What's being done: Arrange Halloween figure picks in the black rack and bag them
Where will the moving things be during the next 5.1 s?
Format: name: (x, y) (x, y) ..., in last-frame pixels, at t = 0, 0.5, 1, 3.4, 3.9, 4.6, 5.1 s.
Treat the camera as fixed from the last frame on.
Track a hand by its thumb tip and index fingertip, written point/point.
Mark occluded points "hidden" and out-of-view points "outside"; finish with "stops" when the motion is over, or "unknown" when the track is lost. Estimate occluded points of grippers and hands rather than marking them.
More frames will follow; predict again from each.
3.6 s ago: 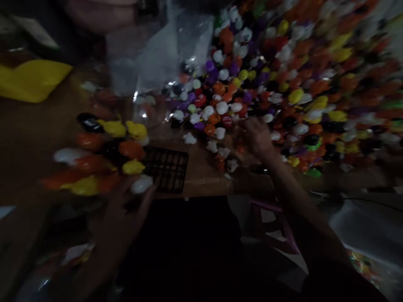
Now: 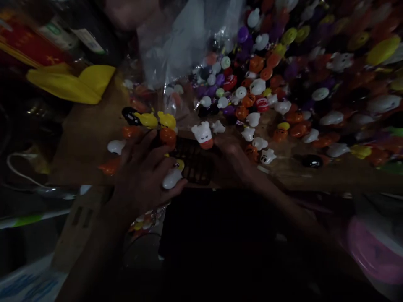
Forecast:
white cat-head pick: (202, 133) (190, 139) (185, 148) (201, 128) stops
red fanged-mouth pick: (263, 104) (263, 104) (263, 104) (263, 104) (262, 106) (201, 142) (189, 146)
right hand: (210, 151)/(205, 147) (187, 154)/(185, 151) (182, 160)/(183, 160) (275, 112)/(268, 115) (267, 105)/(257, 102) (215, 152)/(211, 152) (183, 160)/(181, 157)

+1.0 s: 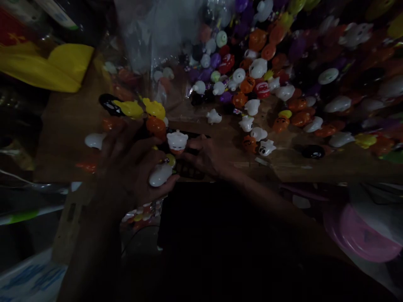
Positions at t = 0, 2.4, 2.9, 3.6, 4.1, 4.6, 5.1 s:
white cat-head pick: (177, 141) (194, 118) stops
red fanged-mouth pick: (262, 89) (262, 89) (261, 91) (193, 134) (180, 138) (173, 138) (165, 157)
right hand: (174, 154)/(175, 154) (275, 98)/(268, 101) (266, 90)/(256, 87) (208, 145)/(204, 144) (174, 154)/(173, 151) (174, 155)/(173, 155) (175, 161)/(174, 159)

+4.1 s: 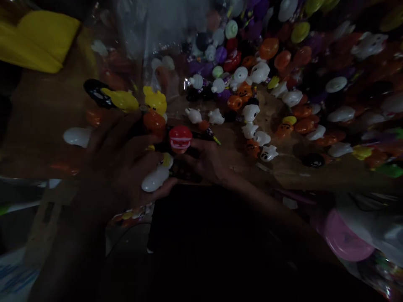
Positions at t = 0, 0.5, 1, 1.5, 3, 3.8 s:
red fanged-mouth pick: (180, 138) (172, 138) (163, 160) hidden (157, 168) (157, 168)
left hand: (169, 170)/(164, 159) (169, 176)/(164, 163) (166, 172)/(164, 139) (167, 161)/(173, 155) (165, 166)/(165, 158) (159, 168)/(172, 165)
right hand: (172, 155)/(171, 151) (172, 156)/(171, 155) (173, 162)/(171, 160) unknown

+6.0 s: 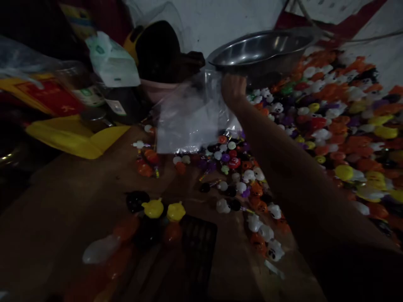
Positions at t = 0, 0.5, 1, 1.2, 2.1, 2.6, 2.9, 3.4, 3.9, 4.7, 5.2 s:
orange pumpkin pick: hidden hidden hidden hidden (226, 250) (213, 259) (195, 235) (192, 243) (204, 234) (185, 239) hidden
left hand: (183, 272)/(194, 255) (181, 270)/(187, 253) (181, 271)/(184, 255) (182, 273)/(187, 261) (184, 275)/(182, 261) (184, 272)/(184, 261) (188, 274)/(187, 251) (187, 265)/(188, 247) (175, 281)/(186, 261) (177, 285)/(189, 252) (199, 271)/(210, 250)
right hand: (225, 87)/(221, 88) (151, 148)/(157, 141) (193, 185)/(182, 177) (212, 180)/(211, 165) (227, 229)/(211, 227) (220, 241)/(217, 249) (210, 231)/(206, 221) (208, 249)/(202, 243) (198, 236)/(192, 236) (177, 240)/(175, 235) (178, 239)/(173, 233)

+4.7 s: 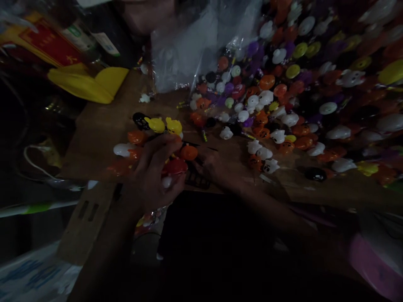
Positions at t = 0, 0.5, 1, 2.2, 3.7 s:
orange pumpkin pick: (198, 120) (198, 120) (198, 120) (201, 132) hidden
left hand: (180, 170)/(183, 143) (196, 162)/(206, 152) (188, 150)/(192, 152) (184, 151)/(193, 128) (169, 137)/(184, 126)
right hand: (186, 158)/(185, 157) (188, 160)/(184, 157) (193, 157)/(184, 154) (206, 144)/(202, 144) (184, 140)/(181, 139)

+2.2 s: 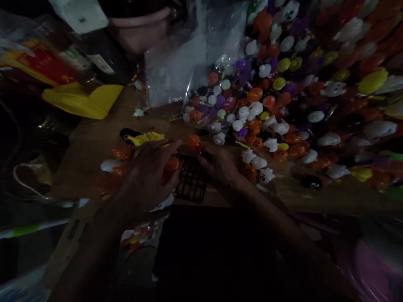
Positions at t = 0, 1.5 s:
left hand: (176, 165)/(184, 142) (160, 153)/(175, 140)
right hand: (200, 156)/(196, 155) (177, 153)/(174, 152)

